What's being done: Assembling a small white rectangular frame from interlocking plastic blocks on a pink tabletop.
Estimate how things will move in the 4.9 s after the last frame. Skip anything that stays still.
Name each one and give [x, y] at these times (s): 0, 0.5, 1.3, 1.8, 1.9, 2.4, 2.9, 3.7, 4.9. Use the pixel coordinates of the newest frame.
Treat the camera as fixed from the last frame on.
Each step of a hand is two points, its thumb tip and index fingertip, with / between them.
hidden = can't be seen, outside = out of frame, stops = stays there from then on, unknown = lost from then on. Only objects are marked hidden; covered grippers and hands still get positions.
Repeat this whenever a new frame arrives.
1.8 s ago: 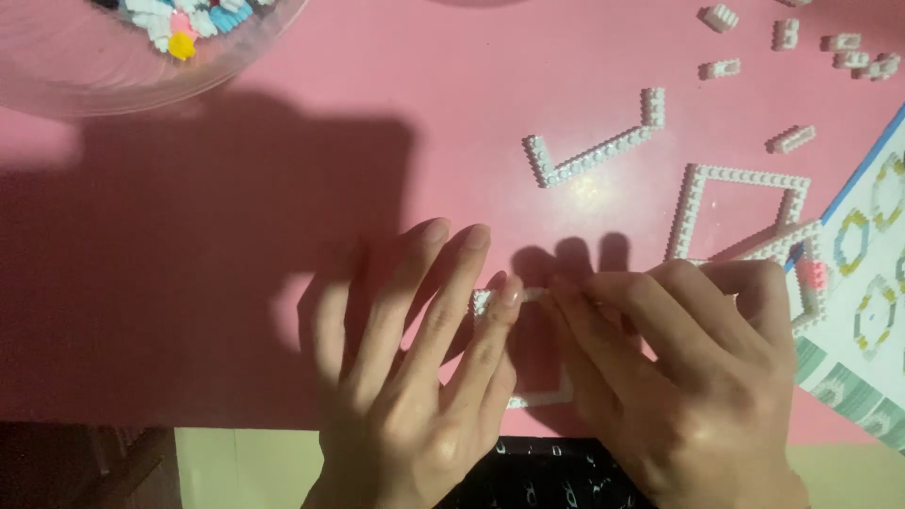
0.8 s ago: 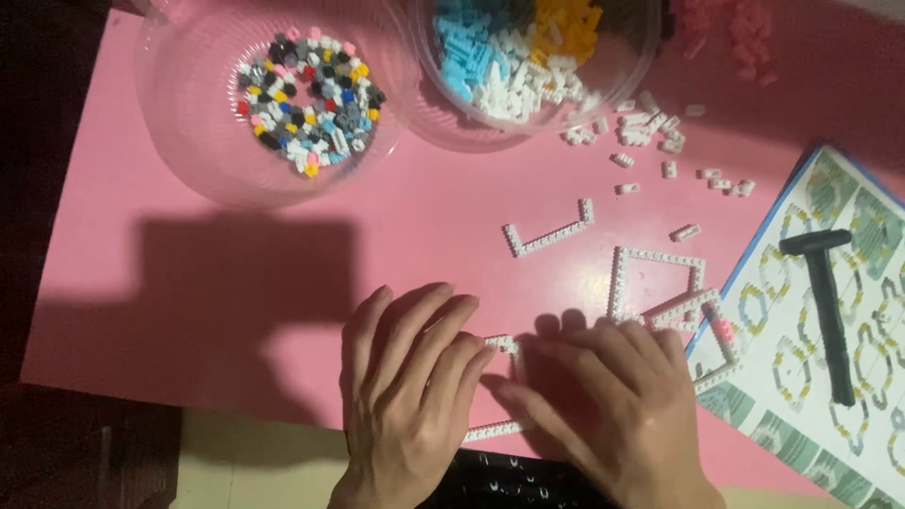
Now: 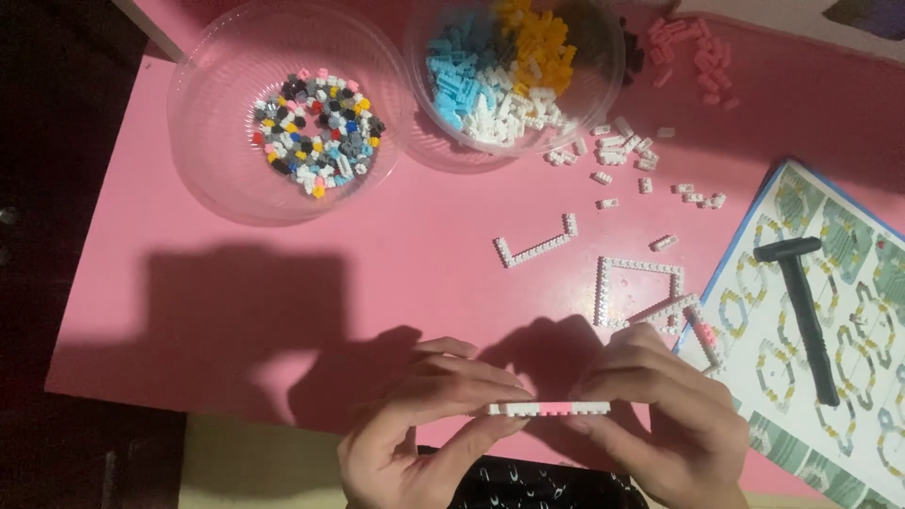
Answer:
white rectangular block frame with pink section: [549, 409] [509, 398] [545, 397] [563, 386] [573, 387] [559, 347] [550, 340] [544, 334] [535, 369]
left hand: [528, 408]/[520, 397] [535, 381]/[507, 334] [560, 424]/[548, 393] [576, 461]/[475, 323] [562, 480]/[423, 316] [554, 391]/[504, 304] [556, 384]/[498, 307] [546, 374]/[493, 310] [553, 349]/[522, 297]
right hand: [558, 424]/[573, 393] [580, 402]/[582, 387] [621, 430]/[600, 402] [615, 426]/[611, 386] [618, 430]/[623, 383] [611, 402]/[611, 378] [587, 367]/[582, 372] [567, 365]/[578, 393] [581, 379]/[579, 378]

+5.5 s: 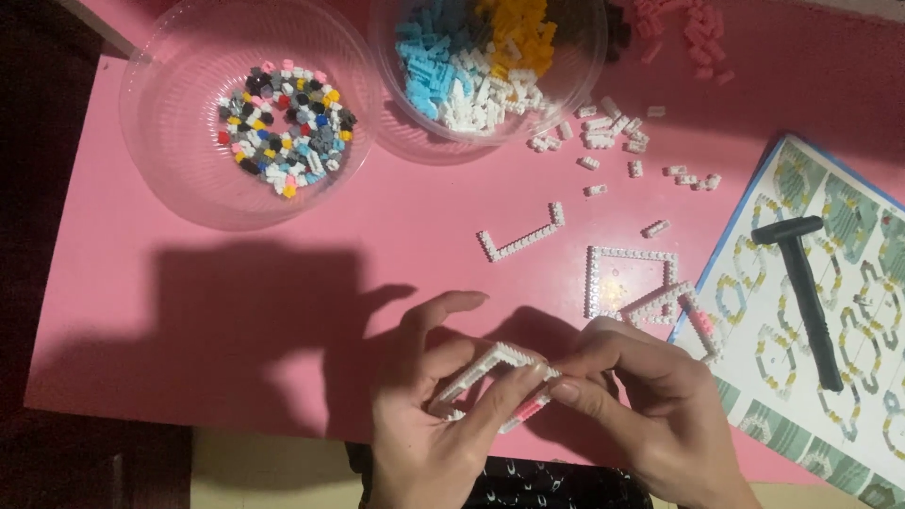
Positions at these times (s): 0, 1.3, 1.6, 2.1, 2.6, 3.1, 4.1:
white rectangular block frame with pink section: [498, 385] [497, 388] [505, 378] [508, 387] [520, 383] [515, 395] [526, 384]
short white block: [597, 189] [597, 189] [597, 189] [597, 189] hidden hidden [521, 362]
left hand: [532, 371]/[522, 358] [543, 406]/[506, 334] [561, 399]/[499, 328] [508, 393]/[466, 337] [585, 425]/[460, 344] [523, 440]/[486, 346] [527, 429]/[486, 353]
right hand: [553, 387]/[553, 390] [659, 362]/[697, 333] [587, 356]/[593, 348] [658, 213]/[662, 203] [611, 253]/[623, 260] [508, 414]/[522, 376] [517, 369]/[526, 357]

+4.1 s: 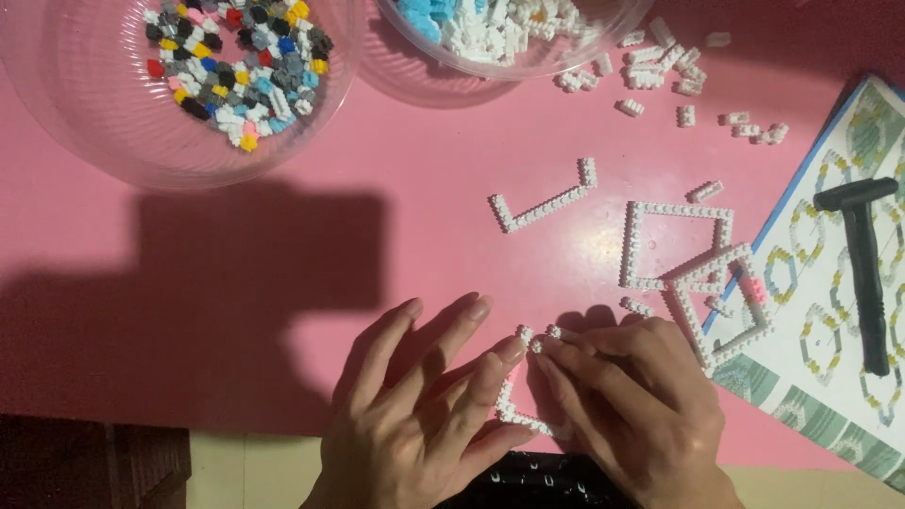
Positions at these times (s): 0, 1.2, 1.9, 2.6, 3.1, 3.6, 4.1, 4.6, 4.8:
white rectangular block frame with pink section: [549, 382] [508, 367] [516, 398] [501, 372] [513, 376] [523, 334] [505, 335] [499, 326] [499, 325]
short white block: [536, 345] hidden hidden [590, 333] [593, 328] [611, 346] [560, 360] [513, 373] [511, 373]
left hand: [548, 432]/[505, 353] [530, 405]/[427, 314] [519, 407]/[465, 370] [514, 442]/[453, 331] [568, 400]/[535, 316] [531, 372]/[577, 364] [524, 399]/[470, 298] [499, 353]/[475, 294] [499, 355]/[480, 293]
right hand: [535, 359]/[547, 346] [584, 336]/[613, 310] [565, 463]/[559, 439] [612, 345]/[625, 330] [598, 326]/[603, 327] [616, 361]/[629, 347] [579, 371]/[579, 360] [519, 367]/[517, 362] [525, 350]/[513, 359]

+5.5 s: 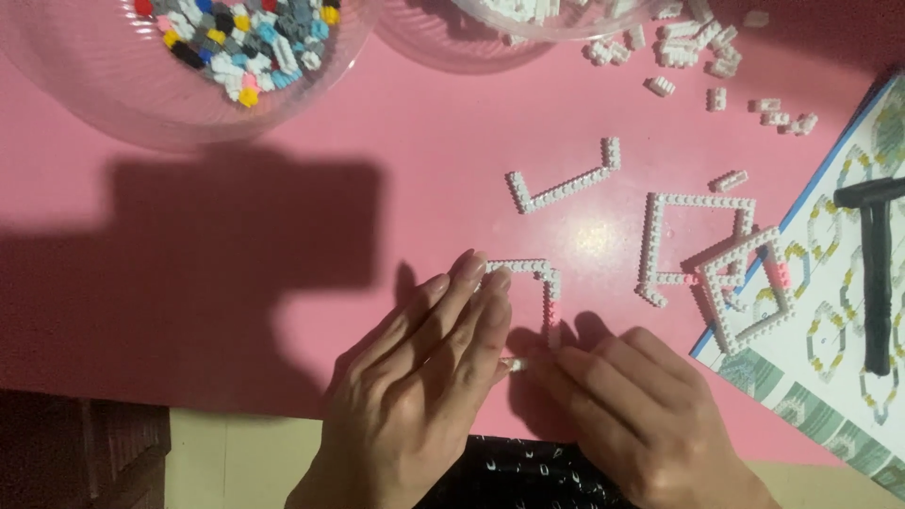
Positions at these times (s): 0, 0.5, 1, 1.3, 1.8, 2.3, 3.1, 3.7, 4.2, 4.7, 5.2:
white rectangular block frame with pink section: [515, 315] [496, 336] [435, 353] [438, 349] [497, 338] [507, 347] stops
left hand: [515, 340]/[507, 295] [484, 349]/[405, 259] [421, 336]/[311, 256] [412, 337]/[340, 273] [468, 318]/[457, 294] [474, 326]/[465, 303] [485, 334]/[468, 297] [477, 333]/[465, 302] [489, 329]/[469, 289] [461, 311]/[474, 288] [500, 331]/[466, 287]
right hand: [515, 401]/[538, 364] [479, 339]/[506, 309] [234, 56]/[232, 83] [195, 11]/[223, 23] [468, 404]/[472, 368] [493, 384]/[484, 339] [483, 394]/[471, 382] [482, 393]/[472, 379] [476, 391]/[470, 382] [477, 352]/[507, 415] [461, 397]/[475, 382]

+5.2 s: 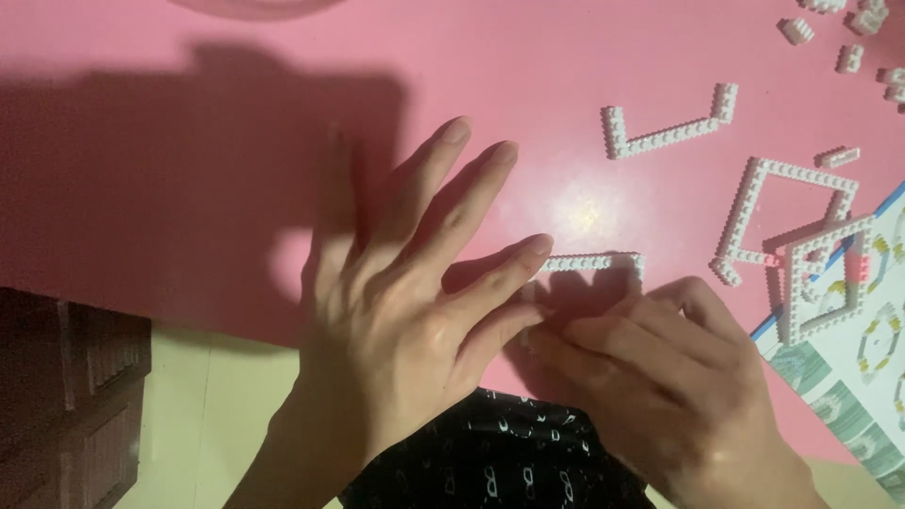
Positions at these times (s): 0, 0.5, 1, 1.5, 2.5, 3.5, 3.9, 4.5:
left hand: [567, 289]/[562, 231] [569, 291]/[565, 231] [572, 290]/[550, 237] [559, 290]/[553, 238] [557, 290]/[550, 244] [567, 285]/[549, 240] [561, 279]/[550, 239] [570, 296]/[558, 225]
right hand: [519, 355]/[543, 341] [553, 360]/[549, 326] [549, 342]/[555, 318] [546, 346]/[555, 323] [551, 320]/[570, 294] [547, 352]/[545, 333] [539, 341]/[541, 334] [522, 356]/[546, 317]

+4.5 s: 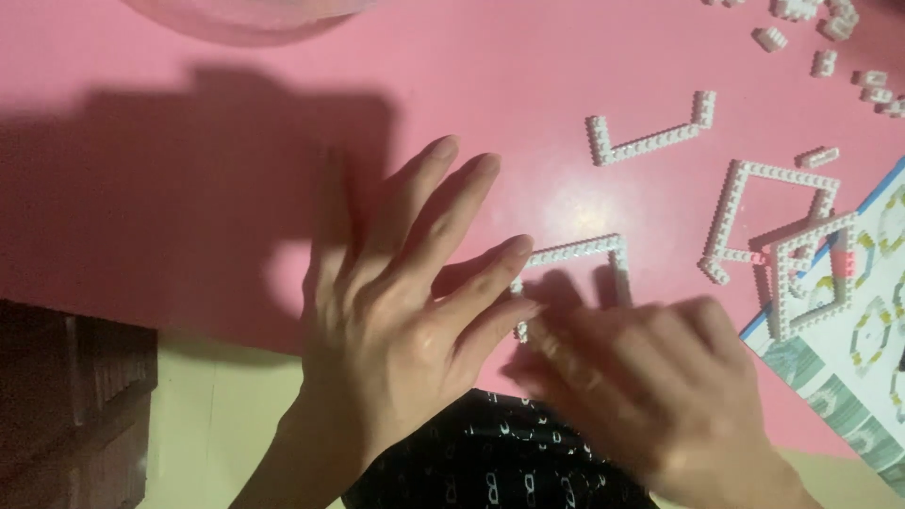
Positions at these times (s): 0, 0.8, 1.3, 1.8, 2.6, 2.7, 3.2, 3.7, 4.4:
white rectangular block frame with pink section: [571, 290] [565, 271] [567, 270] [565, 270] [561, 272] [560, 273] [565, 267] [580, 304] [665, 385]
left hand: [558, 299]/[540, 232] [547, 331]/[540, 301] [544, 319]/[539, 301] [554, 331]/[537, 301] [575, 395]/[543, 292] [582, 401]/[541, 294] [581, 352]/[551, 277] [571, 345]/[575, 337] [677, 373]/[688, 345]
right hand: [515, 358]/[535, 320] [571, 344]/[571, 321] [565, 343]/[572, 322] [564, 340]/[580, 317] [555, 346]/[553, 319] [541, 337]/[554, 329] [555, 359]/[567, 292] [586, 405]/[587, 365] [696, 340]/[682, 324]

